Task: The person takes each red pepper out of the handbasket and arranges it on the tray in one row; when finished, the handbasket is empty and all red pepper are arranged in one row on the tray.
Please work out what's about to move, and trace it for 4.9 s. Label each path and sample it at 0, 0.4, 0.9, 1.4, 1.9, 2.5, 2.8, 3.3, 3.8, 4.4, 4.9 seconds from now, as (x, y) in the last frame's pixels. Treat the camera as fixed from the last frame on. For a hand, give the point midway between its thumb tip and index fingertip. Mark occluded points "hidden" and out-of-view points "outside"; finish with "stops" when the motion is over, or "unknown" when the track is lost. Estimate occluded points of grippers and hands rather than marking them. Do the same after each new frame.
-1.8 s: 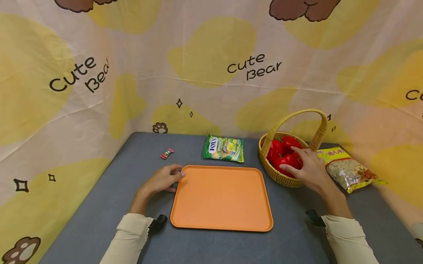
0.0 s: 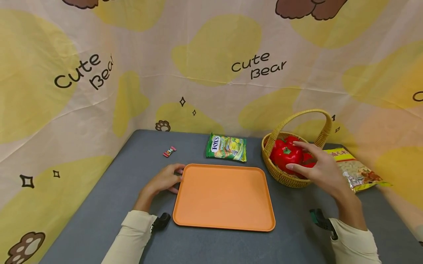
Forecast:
red bell pepper: (288, 158) (268, 161) (238, 166) (221, 168) (205, 168) (196, 169) stops
right hand: (289, 154) (269, 160) (239, 166) (220, 167) (205, 167) (196, 168) (194, 168) (194, 167) (210, 165) (250, 157) (275, 151)

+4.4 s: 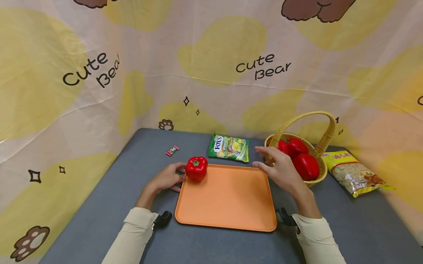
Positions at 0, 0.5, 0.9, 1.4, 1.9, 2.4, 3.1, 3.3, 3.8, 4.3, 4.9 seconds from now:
red bell pepper: (306, 166) (304, 165) (303, 164) (301, 164) (300, 165) (300, 166) (300, 166) (300, 164) (287, 158) (262, 159) (241, 167)
right hand: (253, 157) (278, 151) (293, 152) (293, 156) (294, 158) (294, 162) (294, 157) (294, 154) (286, 152) (261, 156) (240, 164)

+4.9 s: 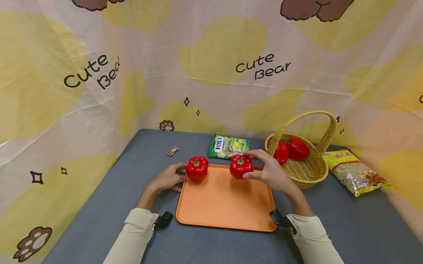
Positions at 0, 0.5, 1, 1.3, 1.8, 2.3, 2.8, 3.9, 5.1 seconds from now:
red bell pepper: (241, 167) (230, 170) (226, 172) (222, 171) (220, 170) stops
right hand: (241, 164) (230, 169) (224, 171) (220, 171) (218, 169) (218, 169) (218, 169) (258, 162) (276, 140)

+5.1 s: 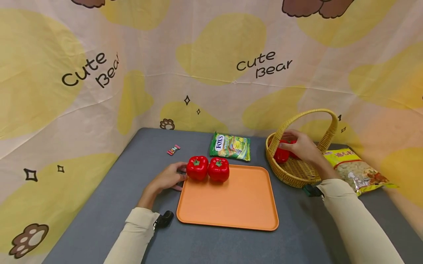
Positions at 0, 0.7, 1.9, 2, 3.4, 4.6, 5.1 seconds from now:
red bell pepper: (282, 153) (282, 153) (288, 162) (288, 161) (295, 158) (273, 157) (255, 160)
right hand: (277, 139) (274, 143) (276, 155) (277, 155) (296, 156) (273, 155) (256, 159)

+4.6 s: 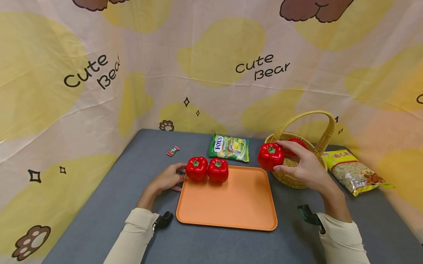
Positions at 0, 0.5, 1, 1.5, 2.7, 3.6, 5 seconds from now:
red bell pepper: (271, 157) (253, 161) (248, 166) (243, 170) (241, 172) stops
right hand: (272, 155) (255, 159) (249, 164) (245, 168) (243, 171) (241, 171) (271, 159)

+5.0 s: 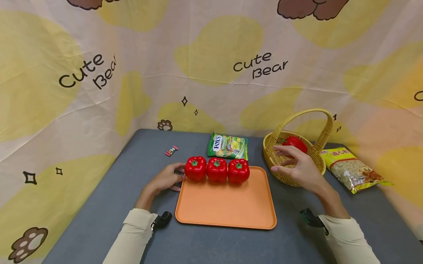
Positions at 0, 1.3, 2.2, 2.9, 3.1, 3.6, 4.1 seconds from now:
red bell pepper: (295, 145) (292, 148) (291, 149) (290, 152) (289, 152) (289, 152) (293, 154)
right hand: (270, 158) (284, 140) (285, 141) (285, 149) (285, 150) (285, 148) (293, 151)

